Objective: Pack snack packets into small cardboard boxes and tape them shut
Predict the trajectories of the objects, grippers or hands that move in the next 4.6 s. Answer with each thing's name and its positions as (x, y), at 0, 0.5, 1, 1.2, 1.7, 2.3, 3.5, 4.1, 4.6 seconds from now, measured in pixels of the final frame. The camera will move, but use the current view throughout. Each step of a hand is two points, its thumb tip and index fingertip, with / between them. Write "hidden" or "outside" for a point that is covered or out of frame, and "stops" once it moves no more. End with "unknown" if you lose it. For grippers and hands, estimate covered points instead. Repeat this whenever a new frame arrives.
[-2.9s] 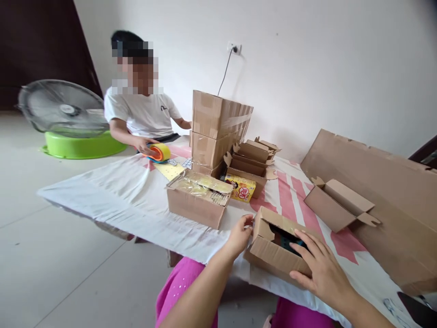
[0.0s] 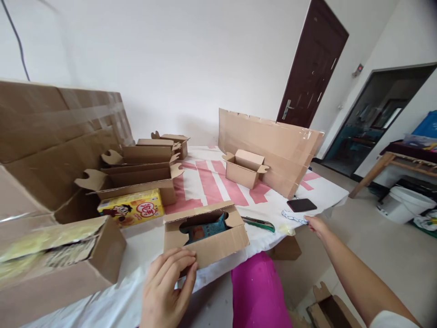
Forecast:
small plain cardboard box: (205, 237) (206, 236) (206, 238) (207, 239) (209, 251) (206, 236) (210, 234) stops
left hand: (193, 264)/(196, 263) (192, 263)/(196, 263) (193, 261)/(193, 243) (201, 271)/(194, 247) (194, 280)/(191, 265) (182, 260)/(181, 238) stops

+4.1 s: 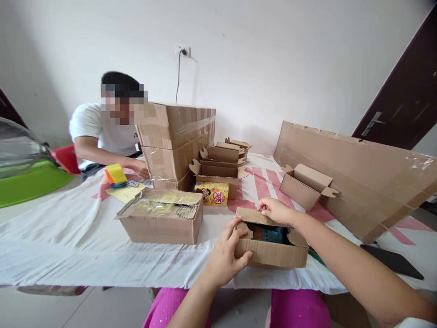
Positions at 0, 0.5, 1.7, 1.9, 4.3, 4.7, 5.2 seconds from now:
small plain cardboard box: (270, 240) (271, 240) (272, 241) (271, 240) (279, 242) (287, 252) (329, 294)
left hand: (247, 252)/(248, 234) (247, 252)/(248, 235) (247, 251)/(248, 234) (250, 257)/(248, 232) (248, 235)/(239, 223) (248, 240)/(244, 234) (257, 295)/(261, 289)
right hand: (263, 212)/(258, 211) (263, 212)/(259, 212) (279, 215)/(279, 214) (302, 228)/(305, 231) outside (331, 326)/(326, 323) (337, 294)/(319, 287)

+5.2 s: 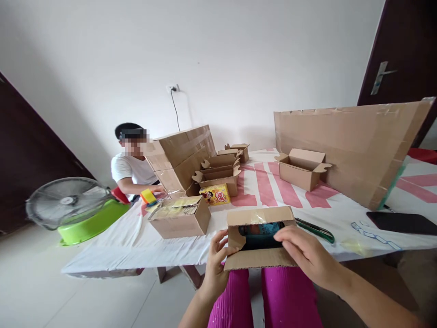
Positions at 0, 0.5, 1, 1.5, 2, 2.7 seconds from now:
small plain cardboard box: (262, 238) (262, 233) (248, 202) (219, 208) stops
blue snack packet: (261, 233) (256, 228) (257, 196) (282, 218) (257, 216) (245, 167)
left hand: (236, 256)/(239, 252) (233, 255)/(242, 244) (218, 221)/(226, 213) (215, 218)/(207, 210) (247, 225)/(241, 217) (234, 167)/(233, 166)
right hand: (287, 244)/(276, 242) (266, 223)/(264, 227) (276, 190)/(276, 192) (303, 214)/(301, 214) (288, 227)/(287, 209) (259, 171)/(262, 173)

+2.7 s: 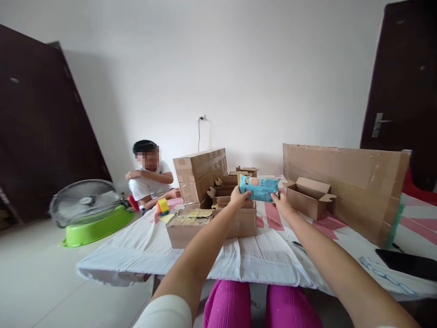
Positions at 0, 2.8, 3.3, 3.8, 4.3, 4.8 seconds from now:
small plain cardboard box: (238, 220) (229, 208) (228, 203) stops
blue snack packet: (259, 188) (258, 240) (254, 242) (233, 216) (228, 215) (228, 215)
left hand: (250, 187)/(249, 185) (233, 217)/(230, 216) (231, 223)/(229, 222) (230, 228)/(231, 225) (231, 228)/(231, 227) (233, 230)/(233, 232)
right hand: (272, 192)/(273, 195) (267, 248)/(269, 242) (265, 247)/(267, 248) (244, 223)/(245, 218) (242, 270)/(240, 253) (358, 291)/(352, 281)

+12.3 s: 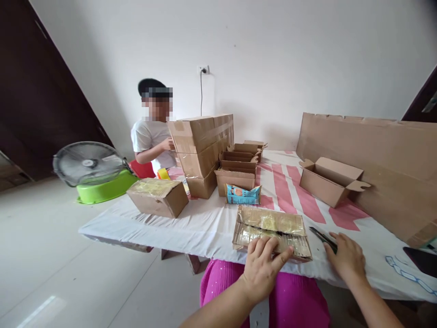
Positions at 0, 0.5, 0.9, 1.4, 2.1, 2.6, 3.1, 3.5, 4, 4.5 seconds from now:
green utility knife: (324, 240) (334, 228) (262, 214) (278, 223) (329, 237) (305, 270) (305, 270) (305, 270) hidden hidden
left hand: (279, 258)/(293, 248) (258, 237)/(261, 226) (252, 237)/(257, 229) (252, 236)/(257, 229) (247, 221)/(244, 212) (245, 227)/(240, 216) (248, 245)/(248, 232) (243, 253)/(247, 243) (255, 257)/(260, 248) (283, 258)/(282, 235)
right hand: (325, 242)/(328, 235) (334, 233)/(336, 226) (279, 216)/(267, 206) (299, 217)/(282, 216) (332, 240)/(328, 230) (302, 230)/(300, 228) (282, 238)/(279, 220) (289, 261)/(284, 250) (286, 236)/(287, 235) (282, 239)/(294, 238)

